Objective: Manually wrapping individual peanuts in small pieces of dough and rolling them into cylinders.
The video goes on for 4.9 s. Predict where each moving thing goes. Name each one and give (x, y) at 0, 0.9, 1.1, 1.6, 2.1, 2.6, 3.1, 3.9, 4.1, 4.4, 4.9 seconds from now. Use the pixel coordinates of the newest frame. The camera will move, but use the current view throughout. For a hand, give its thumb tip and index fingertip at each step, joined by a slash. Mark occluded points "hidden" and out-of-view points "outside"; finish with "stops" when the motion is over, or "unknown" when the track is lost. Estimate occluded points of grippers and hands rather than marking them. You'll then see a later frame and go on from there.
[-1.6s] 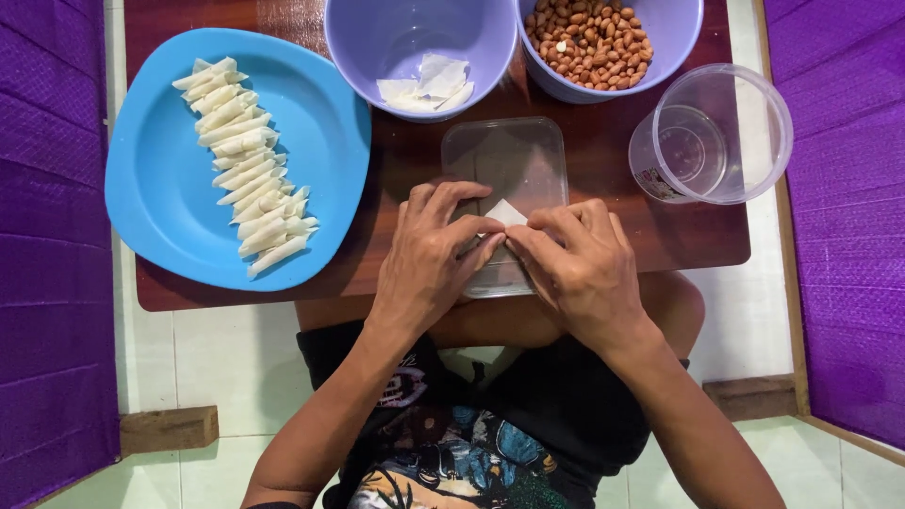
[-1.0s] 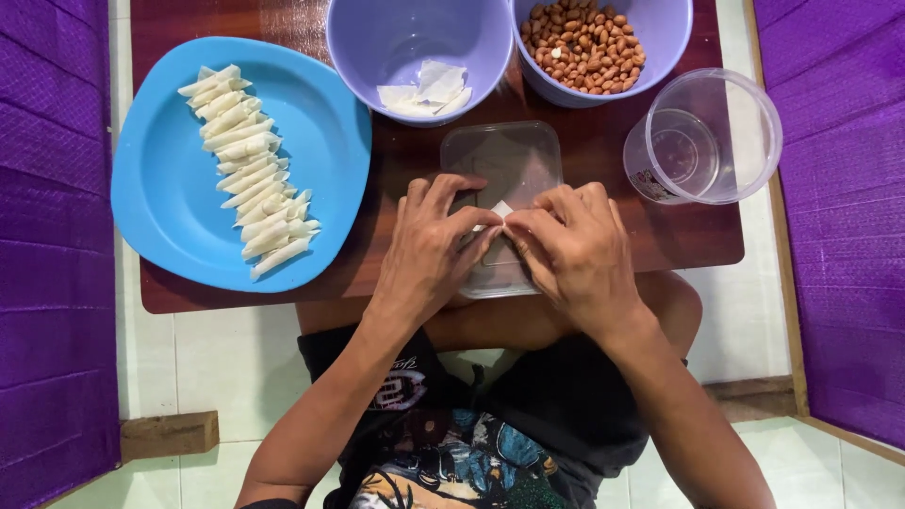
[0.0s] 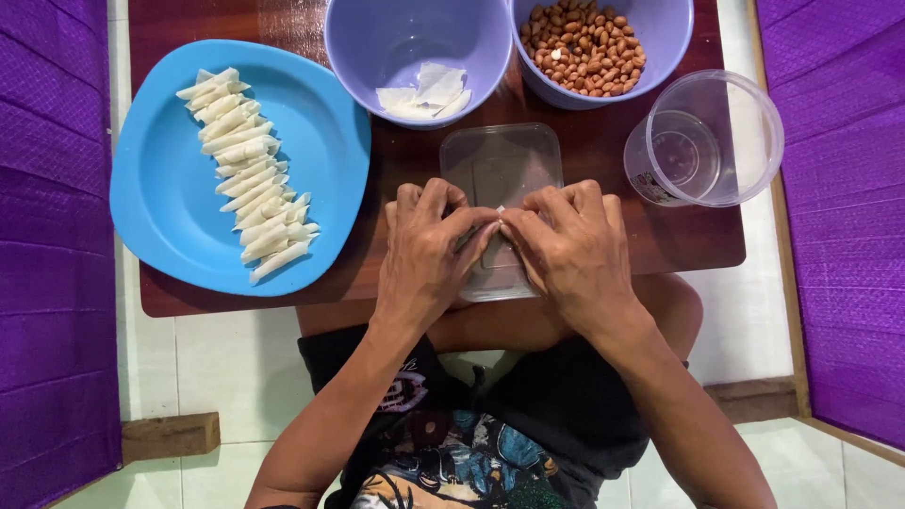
small white dough wrapper roll: (501, 213) (502, 202) (500, 200) (494, 195) (485, 194) (483, 217) (482, 215) (495, 207) (501, 210) (521, 206) (538, 192)
left hand: (493, 223)/(495, 218) (503, 208)/(494, 201) (505, 208)/(491, 203) (499, 202)/(492, 197) (496, 205)/(486, 201) (506, 235)/(468, 214) (506, 232)/(497, 207) (505, 228)/(503, 192) (508, 227)/(511, 203) (511, 228)/(514, 225) (501, 213)/(506, 196)
right hand: (505, 219)/(509, 221) (508, 208)/(499, 202) (507, 205)/(492, 199) (506, 211)/(483, 171) (505, 215)/(491, 199) (503, 227)/(481, 218) (492, 228)/(479, 221) (503, 215)/(491, 210) (502, 215)/(495, 205) (522, 216)/(508, 207) (536, 197)/(517, 202)

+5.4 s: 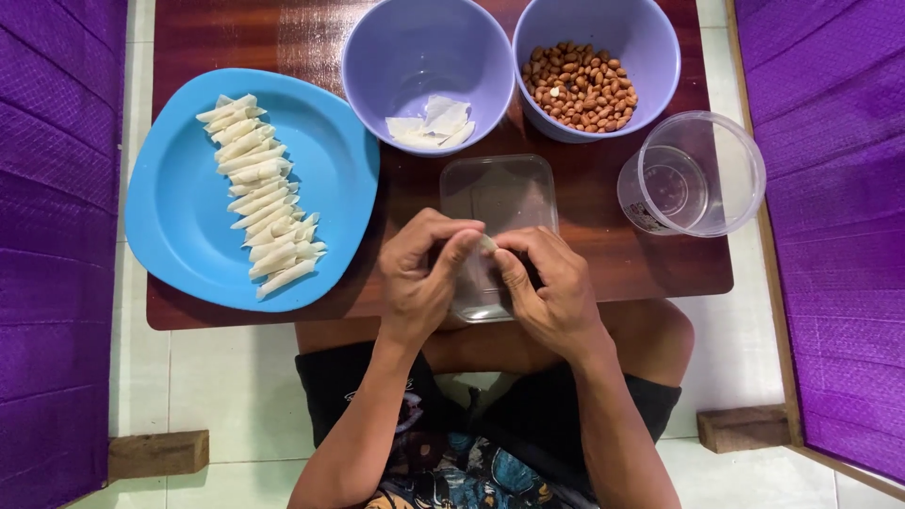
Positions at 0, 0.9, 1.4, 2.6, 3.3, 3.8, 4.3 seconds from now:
left hand: (479, 232)/(485, 220) (504, 249)/(494, 224) (495, 243)/(475, 214) (495, 239)/(486, 233) (489, 238)/(484, 236) (483, 233)/(484, 237) (495, 245)/(483, 237)

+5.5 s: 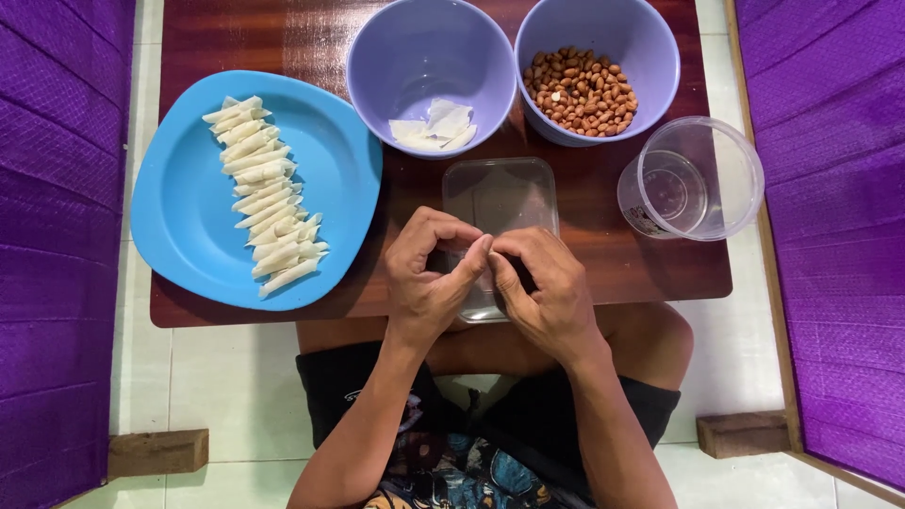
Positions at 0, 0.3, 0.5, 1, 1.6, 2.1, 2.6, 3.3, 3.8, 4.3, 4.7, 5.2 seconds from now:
small white dough wrapper roll: (489, 247) (485, 245) (493, 246) (484, 243) (521, 244) (524, 244) (528, 247) (511, 247) (509, 265) (493, 259) (500, 249) (485, 249)
left hand: (492, 239)/(482, 238) (484, 237)/(475, 234) (498, 239)/(489, 230) (479, 230)/(475, 223) (518, 256)/(525, 249) (520, 258)/(525, 249) (523, 267)/(526, 259) (510, 258)/(515, 235) (511, 274)/(515, 252) (515, 272)/(513, 245) (504, 261)/(504, 230) (451, 268)/(459, 255)
right hand: (489, 252)/(484, 250) (490, 252)/(483, 247) (492, 251)/(484, 247) (493, 252)/(486, 248) (523, 250)/(511, 244) (525, 252)/(515, 246) (529, 250)/(517, 246) (512, 254)/(504, 252) (509, 269)/(501, 280) (499, 267)/(488, 263) (504, 260)/(494, 259) (491, 261)/(482, 257)

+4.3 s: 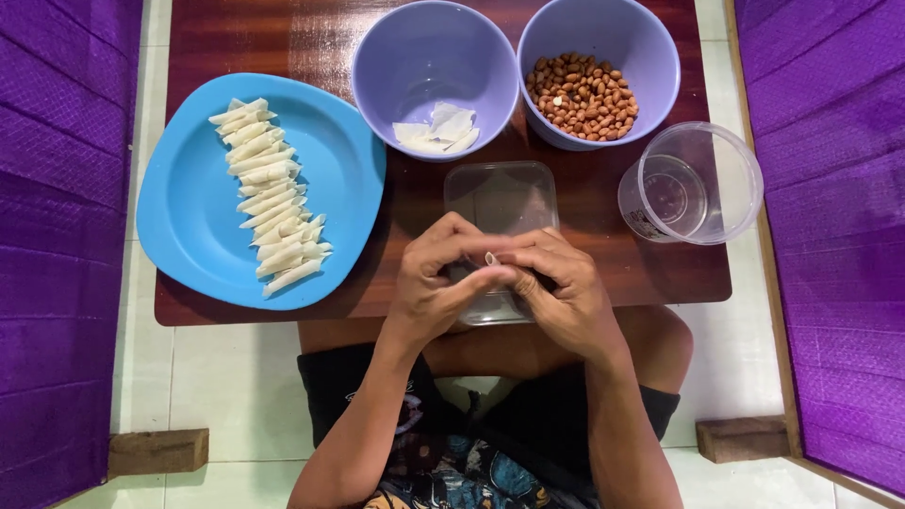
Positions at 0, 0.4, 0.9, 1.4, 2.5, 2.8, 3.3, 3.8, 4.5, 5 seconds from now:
small white dough wrapper roll: (492, 260) (499, 250) (484, 250) (294, 221) hidden hidden hidden hidden hidden hidden
purple bowl of dough wrappers: (434, 81) (434, 81) (434, 81) (434, 81) (434, 81) (434, 81) (447, 143) (445, 142) (436, 136) (434, 136)
left hand: (514, 273)/(512, 246) (503, 262)/(502, 231) (450, 269)/(458, 255) (170, 195)/(201, 202) (160, 157)/(190, 151) (221, 177)/(230, 148) (383, 204)/(348, 154) (392, 209)/(355, 150) (387, 204)/(350, 150) (398, 211)/(352, 151)
right hand: (498, 267)/(487, 264) (503, 261)/(493, 260) (490, 261)/(481, 257) (313, 220)/(311, 224) (232, 142)/(241, 140) (427, 141)/(418, 120) (453, 205)/(448, 200) (464, 157)/(455, 151) (479, 136)/(478, 110) (454, 149)/(417, 102)

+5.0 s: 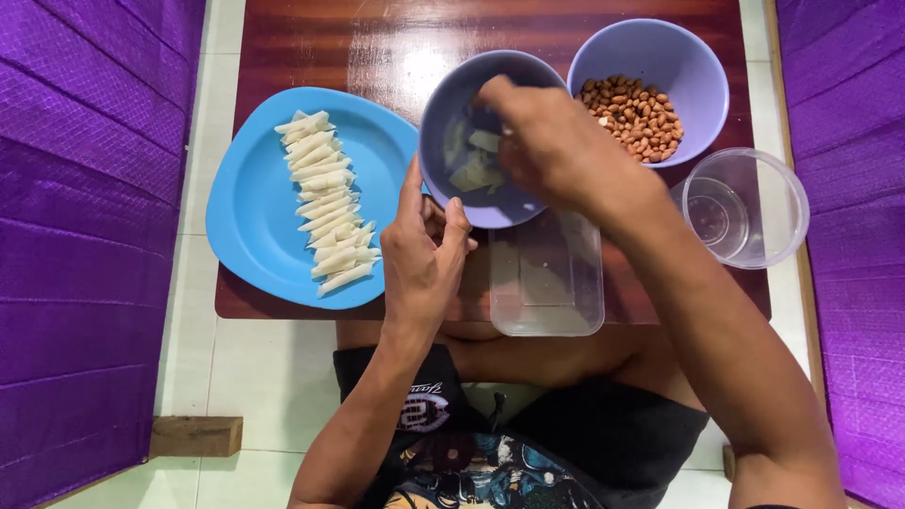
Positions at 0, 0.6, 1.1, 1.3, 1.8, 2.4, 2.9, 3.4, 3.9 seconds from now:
purple bowl of dough wrappers: (498, 139) (499, 138) (501, 139) (499, 139) (488, 129) (492, 116) stops
square white dough wrapper: hidden hidden hidden hidden (493, 153) (484, 145) (489, 147) (526, 197) (523, 252)
left hand: (461, 208)/(422, 148) (463, 207)/(423, 151) (462, 207)/(426, 151) (449, 202)/(419, 150) (456, 190)/(402, 125) (477, 158)/(477, 168) (493, 153)/(485, 150) (524, 189)/(526, 198) (543, 243)/(546, 237)
right hand: (518, 152)/(490, 105) (511, 158)/(481, 141) (497, 149)/(489, 151) (491, 186)/(505, 185) (500, 149)/(494, 151) (485, 180)/(486, 116) (514, 146)/(509, 110) (537, 186)/(535, 181) (541, 250)/(534, 251)

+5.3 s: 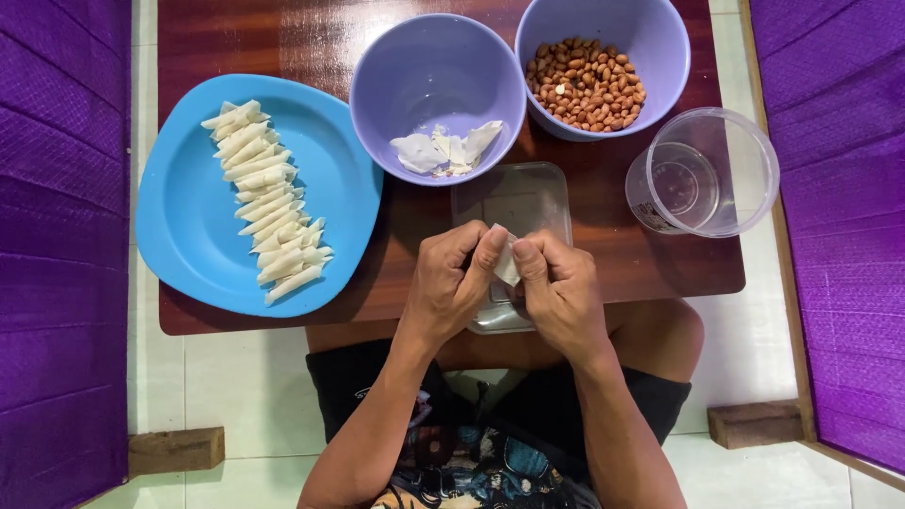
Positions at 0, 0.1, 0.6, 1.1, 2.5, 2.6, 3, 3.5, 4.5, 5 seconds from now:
square white dough wrapper: (505, 256) (507, 256) (506, 256) (504, 252) (495, 258) (499, 259) (502, 265) (513, 256) (510, 260) (521, 265)
left hand: (500, 227)/(499, 269) (496, 226)/(497, 272) (503, 229)/(496, 276) (488, 230)/(492, 272) (471, 216)/(486, 245) (493, 229)/(506, 242) (509, 241)/(487, 281) (464, 215)/(478, 247) (507, 277)/(505, 269) (507, 257)/(506, 247)
right hand: (518, 240)/(510, 283) (523, 238)/(512, 291) (521, 239)/(513, 286) (521, 243)/(511, 283) (515, 251)/(514, 293) (514, 254)/(513, 294) (522, 243)/(510, 283) (535, 235)/(519, 268) (519, 277)/(518, 269) (558, 256)/(555, 244)

